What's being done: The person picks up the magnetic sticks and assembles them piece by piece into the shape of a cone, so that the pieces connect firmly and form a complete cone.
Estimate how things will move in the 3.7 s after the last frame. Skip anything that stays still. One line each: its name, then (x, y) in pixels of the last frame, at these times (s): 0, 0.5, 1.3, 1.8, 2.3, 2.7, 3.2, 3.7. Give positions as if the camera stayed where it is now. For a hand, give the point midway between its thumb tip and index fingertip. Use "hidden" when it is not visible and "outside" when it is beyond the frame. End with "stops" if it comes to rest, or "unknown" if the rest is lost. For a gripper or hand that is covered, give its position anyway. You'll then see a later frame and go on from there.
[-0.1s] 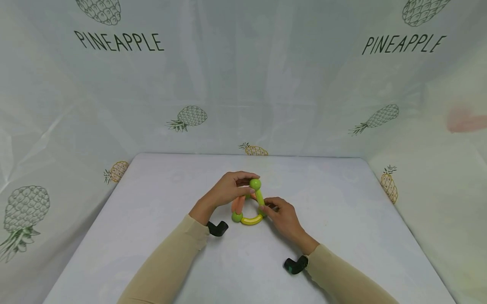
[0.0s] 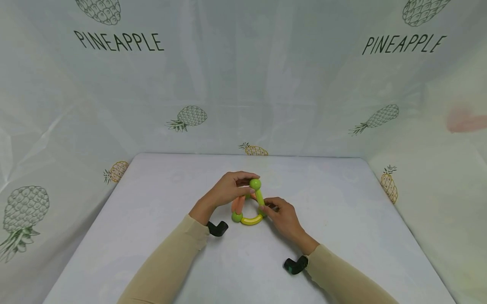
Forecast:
left hand: (259, 186) (257, 185) (240, 206) (243, 203) (245, 202) (245, 202) (246, 197) (252, 189)

